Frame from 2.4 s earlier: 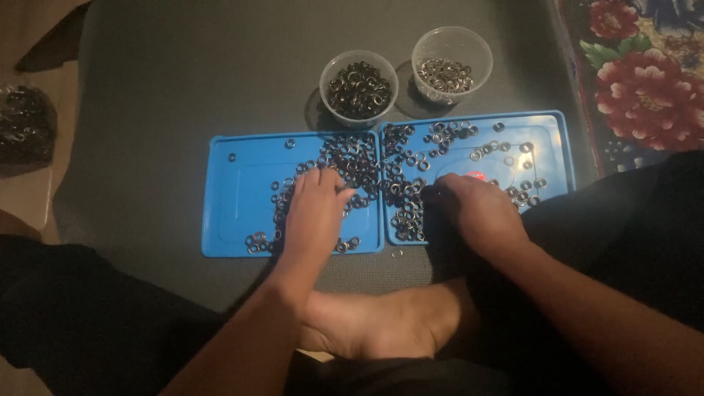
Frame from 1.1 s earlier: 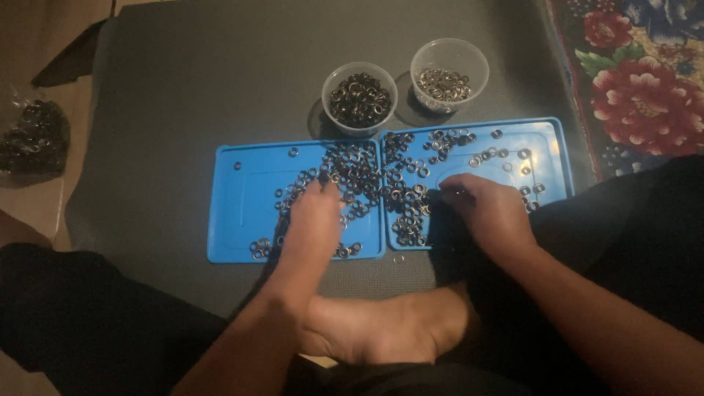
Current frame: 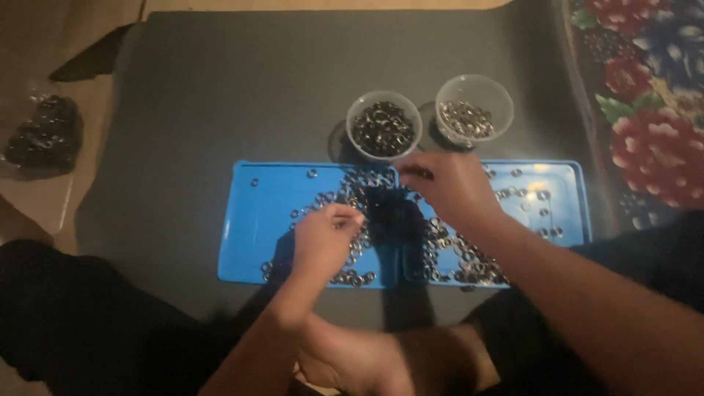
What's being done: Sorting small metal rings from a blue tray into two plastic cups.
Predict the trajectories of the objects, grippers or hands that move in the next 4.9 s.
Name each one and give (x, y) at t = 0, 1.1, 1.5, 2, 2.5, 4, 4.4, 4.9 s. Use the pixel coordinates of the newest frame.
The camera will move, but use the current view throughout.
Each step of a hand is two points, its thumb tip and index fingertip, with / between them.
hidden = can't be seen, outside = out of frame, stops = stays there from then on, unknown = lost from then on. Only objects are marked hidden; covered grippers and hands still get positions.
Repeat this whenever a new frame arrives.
pile of small metal rings: (445, 244) (445, 244) (445, 244) (445, 244) (438, 222) (458, 231) (446, 224) (433, 208)
left hand: (359, 222)/(356, 219) (380, 136)/(379, 134) (395, 114)/(391, 107) (394, 229)/(385, 222) (399, 269)/(388, 245) (412, 304)/(421, 288) (396, 297)/(409, 285) (379, 299)/(395, 288)
right hand: (402, 181)/(399, 170) (440, 224)/(438, 213) (456, 227)/(453, 223) (458, 244)/(453, 225) (451, 250)/(448, 236) (447, 280)/(440, 277) (453, 255)/(445, 239) (434, 247)/(431, 217)

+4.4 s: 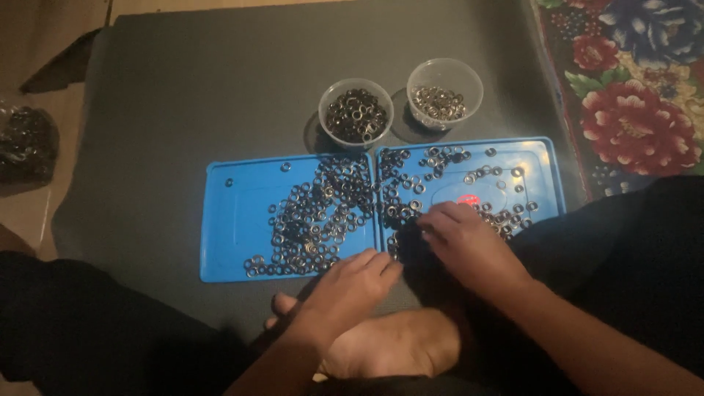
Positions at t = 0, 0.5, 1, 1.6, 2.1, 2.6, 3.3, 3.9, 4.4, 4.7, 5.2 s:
pile of small metal rings: (409, 209) (398, 195) (399, 186) (403, 182) (442, 177) (451, 174) (449, 176) (446, 174) (448, 169) (441, 179) (444, 173)
left hand: (379, 285)/(391, 272) (364, 289)/(379, 276) (380, 294)/(388, 281) (375, 279)/(387, 261) (390, 283)/(389, 262) (374, 290)/(389, 281) (375, 273)/(382, 266) (387, 265)/(386, 252) (384, 255)/(384, 258) (385, 260)/(387, 260) (385, 265)/(384, 240)
right hand: (431, 240)/(422, 224) (412, 233)/(408, 204) (391, 202)/(378, 172) (382, 194)/(378, 157) (412, 229)/(398, 204) (448, 220)/(429, 202) (432, 231)/(428, 222) (408, 218)/(402, 200) (423, 210)/(416, 200) (374, 209)/(373, 194) (403, 199)/(405, 195)

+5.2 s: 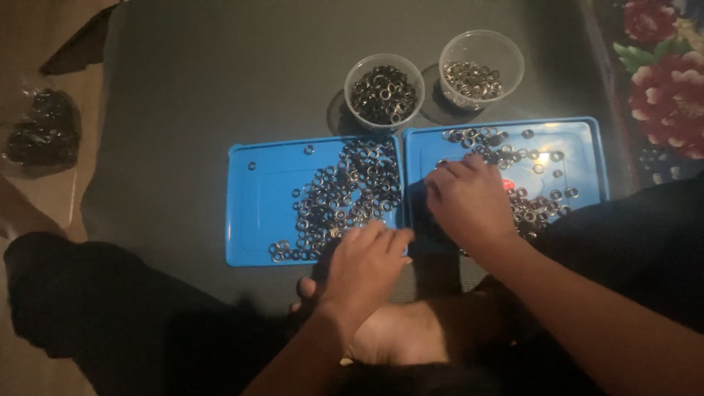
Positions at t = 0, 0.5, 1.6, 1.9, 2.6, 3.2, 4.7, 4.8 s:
pile of small metal rings: (489, 163) (490, 180) stops
left hand: (412, 256)/(411, 230) (400, 242)/(395, 253) (402, 240)/(398, 252) (414, 253)/(402, 256) (380, 221)/(377, 198) (381, 209)/(373, 197) (379, 215)/(384, 208) (378, 213)/(379, 204)
right hand: (431, 187)/(433, 183) (417, 215)/(427, 212) (427, 220)/(420, 224) (476, 204)/(474, 198) (469, 214)/(460, 193) (483, 211)/(476, 199) (515, 195)/(503, 175) (520, 191)/(510, 172)

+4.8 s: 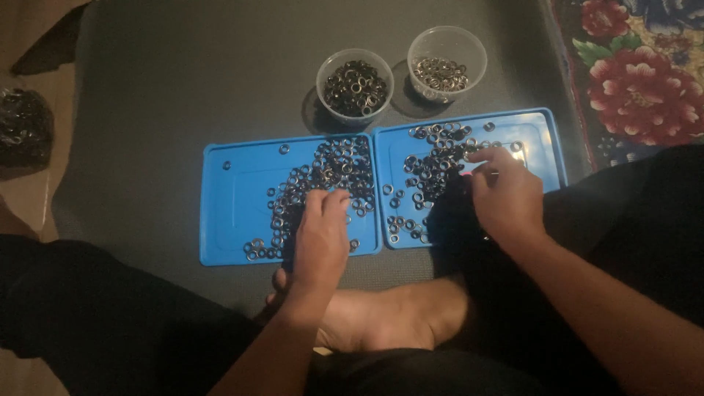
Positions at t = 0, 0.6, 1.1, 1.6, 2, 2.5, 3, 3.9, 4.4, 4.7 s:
left hand: (345, 205)/(347, 197) (357, 208)/(346, 206) (353, 209)/(346, 210) (361, 210)/(347, 207) (341, 206)/(339, 207) (353, 215)/(344, 214) (350, 210)/(332, 213) (342, 206)/(347, 203) (371, 223)/(355, 216) (346, 205)/(333, 196)
right hand: (481, 180)/(472, 162) (447, 194)/(448, 186) (446, 197)/(442, 184) (455, 187)/(460, 178) (460, 174)/(460, 175) (443, 199)/(445, 189) (458, 179)/(459, 181) (473, 166)/(475, 174) (449, 192)/(458, 192) (450, 195)/(458, 188)

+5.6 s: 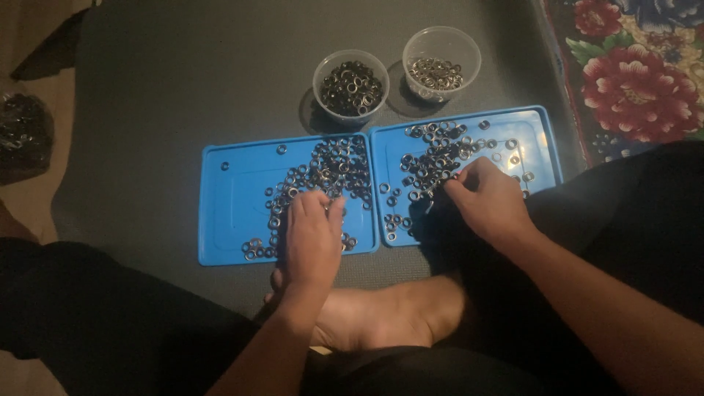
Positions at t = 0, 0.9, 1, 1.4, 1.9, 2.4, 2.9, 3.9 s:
left hand: (341, 197)/(325, 205) (343, 203)/(332, 203) (343, 203)/(332, 206) (343, 207)/(336, 206) (359, 209)/(342, 216) (330, 198)/(335, 202) (348, 203)/(336, 208) (356, 212)/(336, 218)
right hand: (452, 181)/(461, 183) (446, 182)/(459, 186) (447, 183)/(458, 185) (447, 193)/(456, 190) (449, 193)/(453, 202) (447, 193)/(459, 199) (457, 178)/(460, 184) (462, 175)/(458, 177)

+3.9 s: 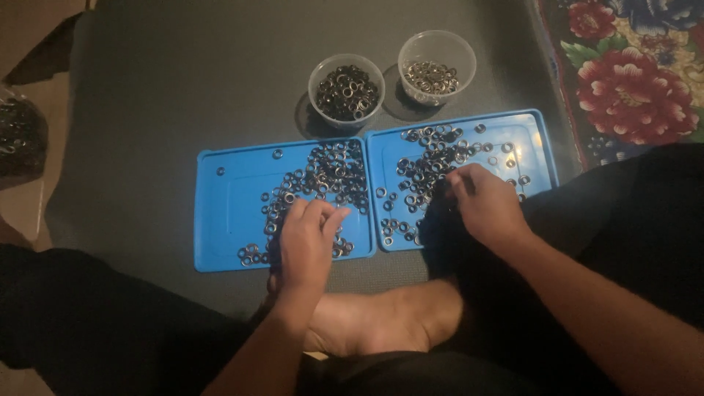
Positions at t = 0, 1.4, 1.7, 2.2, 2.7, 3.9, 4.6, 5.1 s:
left hand: (352, 215)/(331, 222) (319, 208)/(328, 186) (317, 199)/(306, 187) (317, 202)/(312, 200) (338, 202)/(331, 206) (328, 205)/(327, 206) (326, 205)/(331, 201) (320, 205)/(310, 196)
right hand: (457, 178)/(453, 180) (450, 186)/(455, 185) (458, 173)/(461, 177) (480, 173)/(468, 172) (449, 180)/(459, 183) (440, 202)/(436, 185) (457, 187)/(465, 174) (452, 182)/(448, 179)

